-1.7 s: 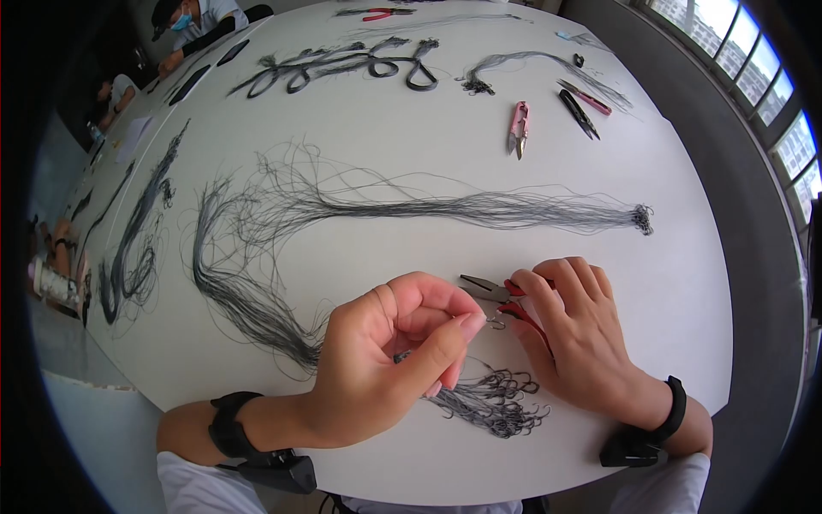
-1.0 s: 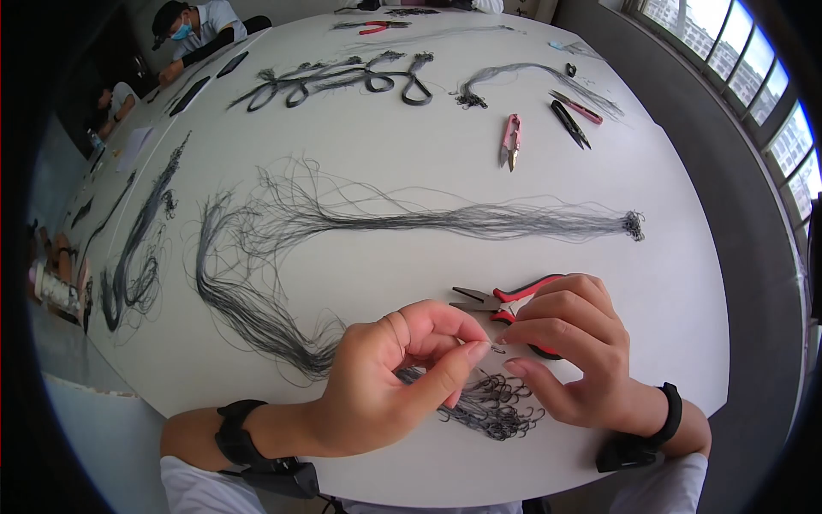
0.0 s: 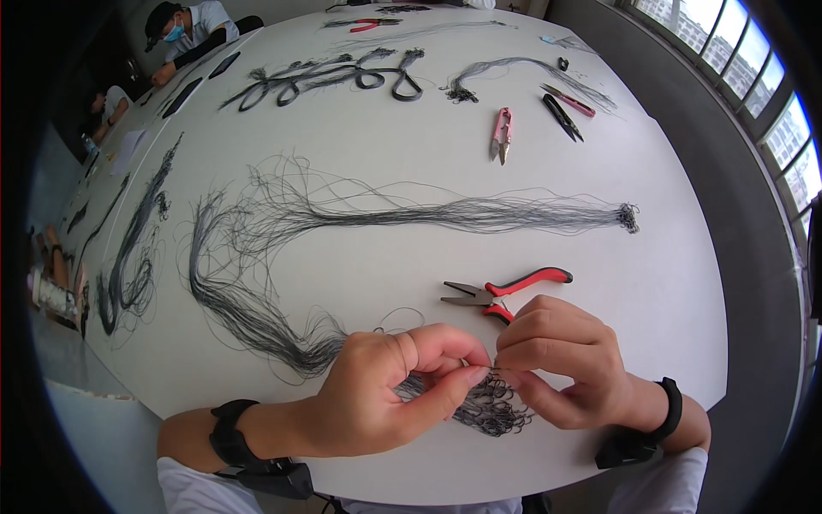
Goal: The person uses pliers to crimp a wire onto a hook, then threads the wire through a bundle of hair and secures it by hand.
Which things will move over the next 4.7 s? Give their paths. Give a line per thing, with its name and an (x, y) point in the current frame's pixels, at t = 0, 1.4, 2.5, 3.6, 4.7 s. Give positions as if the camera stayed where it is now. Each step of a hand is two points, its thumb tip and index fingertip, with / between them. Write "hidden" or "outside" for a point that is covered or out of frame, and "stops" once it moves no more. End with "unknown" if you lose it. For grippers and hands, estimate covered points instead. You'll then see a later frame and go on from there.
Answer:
fishing hook with thin line: (493, 369) (492, 368) (490, 372) (461, 185) hidden
left hand: (466, 373)/(477, 363) (465, 374)/(480, 365) (467, 380)/(476, 373) (284, 162)/(279, 180) (454, 343)/(456, 335)
right hand: (516, 371)/(509, 367) (518, 375)/(510, 379) (504, 382)/(503, 386) (609, 213)/(605, 222) (496, 356)/(501, 348)

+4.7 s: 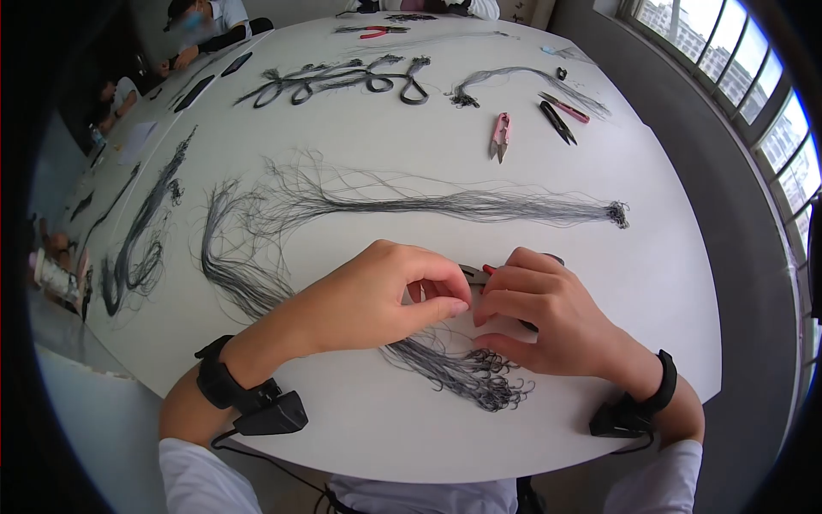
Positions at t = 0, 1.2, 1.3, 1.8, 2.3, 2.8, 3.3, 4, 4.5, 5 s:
fishing hook with thin line: hidden (483, 283) (485, 269) (479, 292) (517, 274) (496, 318) (500, 331) (525, 378) (587, 293) (567, 326)
left hand: (455, 311)/(457, 305) (444, 265)/(471, 282) (420, 234)/(469, 252) (379, 184)/(427, 128) (298, 136)/(383, 102) (372, 160)/(362, 60) (234, 9)/outside (487, 159)/(505, 266) (541, 234)/(549, 403) (589, 362)/(539, 454)
right hand: (493, 328)/(498, 319) (517, 285)/(517, 282) (512, 284)/(513, 281) (491, 306)/(489, 299) (523, 271)/(529, 277) (512, 306)/(510, 306) (512, 308)/(520, 313) (559, 441)/(549, 437) (646, 310)/(612, 335) (727, 268)/(691, 306)

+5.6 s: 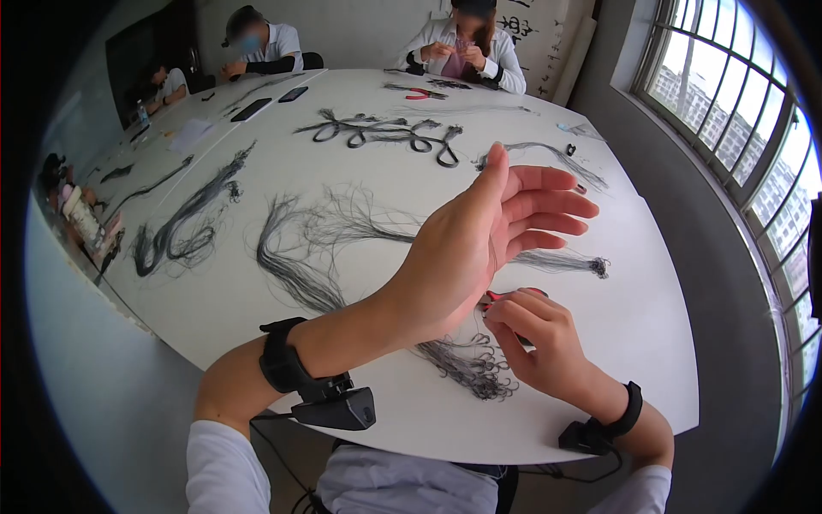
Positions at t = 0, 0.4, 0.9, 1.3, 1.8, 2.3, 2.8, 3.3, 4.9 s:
fishing hook with thin line: (487, 306) (495, 331) (484, 338) (484, 323) (508, 325) (502, 342) (489, 326) (483, 332) (464, 287)
left hand: (499, 143)/(575, 192) (527, 257)/(530, 304) (482, 219)/(521, 249) (466, 177)/(539, 218) (522, 295)/(512, 346) (493, 349)/(484, 384) (475, 337)/(467, 369) (472, 340)/(467, 366) (459, 290)/(459, 323)
right hand: (499, 323)/(497, 318) (510, 333)/(509, 326) (510, 358)/(498, 347) (506, 344)/(500, 338) (529, 347)/(522, 330) (528, 342)/(524, 338) (505, 332)/(501, 315) (496, 337)/(492, 318) (488, 333)/(512, 312)

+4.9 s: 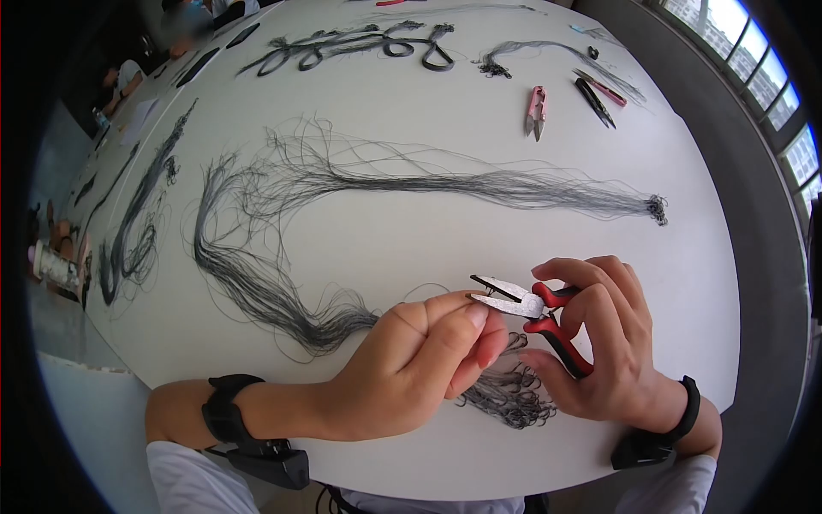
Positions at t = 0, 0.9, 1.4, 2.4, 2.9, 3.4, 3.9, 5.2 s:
red and black pliers: (537, 306) (542, 317) (535, 304) (542, 297) (549, 297) (552, 290) (554, 281) (527, 289)
fishing hook with thin line: (488, 293) (490, 303) (484, 294) (492, 289) (500, 286) (499, 284) (492, 286) (543, 376)
left hand: (479, 302)/(482, 363) (484, 309)/(486, 367) (480, 298)/(475, 358) (479, 294)/(462, 350) (481, 294)/(463, 352) (482, 290)/(456, 347) (474, 281)/(447, 342) (510, 370)/(534, 366)
right hand: (527, 350)/(570, 324) (531, 344)/(556, 312) (530, 330)/(555, 309) (546, 332)/(562, 318) (551, 322)/(565, 326) (550, 318)/(562, 303) (551, 315)/(560, 299) (560, 385)/(543, 394)

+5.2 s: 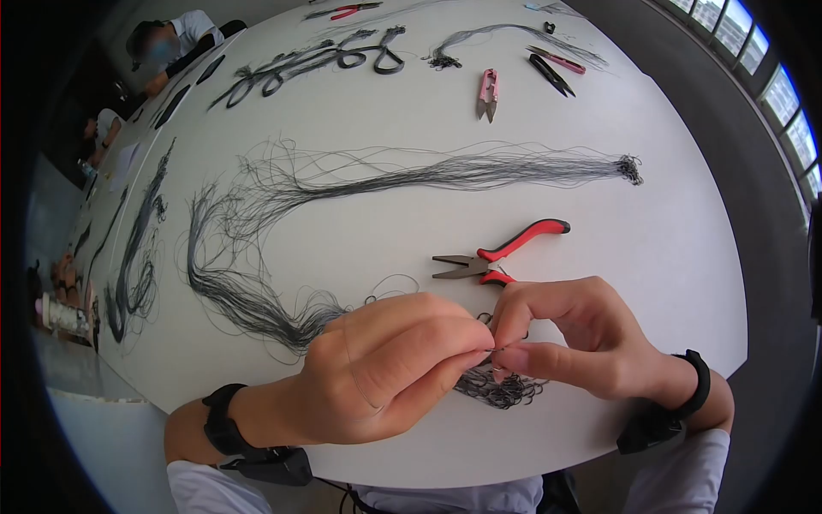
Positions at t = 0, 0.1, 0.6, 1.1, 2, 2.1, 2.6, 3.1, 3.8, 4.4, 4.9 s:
fishing hook with thin line: (495, 350) (493, 348) (490, 348) (489, 352) (487, 347) (488, 348) (487, 336) (539, 211) (626, 174) hidden hidden
right hand: (514, 357)/(500, 368) (513, 357)/(498, 364) (513, 347)/(505, 343) (515, 343)/(507, 336) (512, 348)/(508, 337) (515, 348)/(506, 342) (518, 341)/(515, 341) (561, 215)/(558, 228) (630, 161)/(632, 178) (500, 307)/(496, 304) (492, 308)/(480, 300)

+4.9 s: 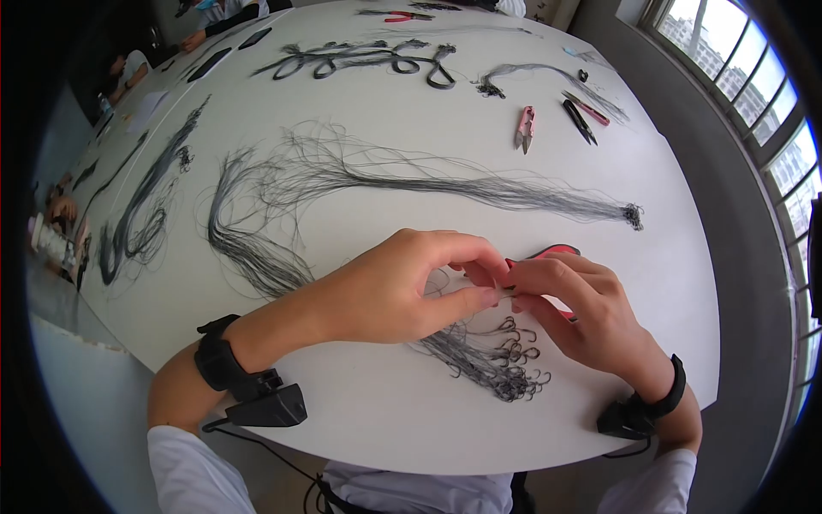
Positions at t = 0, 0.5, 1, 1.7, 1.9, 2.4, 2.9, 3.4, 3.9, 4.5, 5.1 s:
fishing hook with thin line: (505, 293) (524, 239) (438, 380) (443, 417) (546, 352) (582, 240) (469, 244) (448, 316) (464, 327) (419, 351) (409, 306)
left hand: (489, 298)/(502, 286) (470, 175)/(543, 219) (425, 147)/(483, 123) (419, 138)/(480, 108) (495, 209)/(544, 267) (549, 331)/(519, 432) (430, 106)/(592, 161) (429, 135)/(525, 142) (428, 149)/(520, 170) (418, 131)/(510, 108) (390, 122)/(482, 157)
right hand: (522, 305)/(520, 294) (547, 261)/(549, 262) (475, 400)/(475, 402) (480, 420)/(479, 422) (543, 351)/(541, 362) (626, 164)/(616, 185) (532, 258)/(525, 246) (464, 331)/(468, 323) (484, 321)/(482, 312) (446, 362)/(441, 357) (457, 410)/(446, 398)

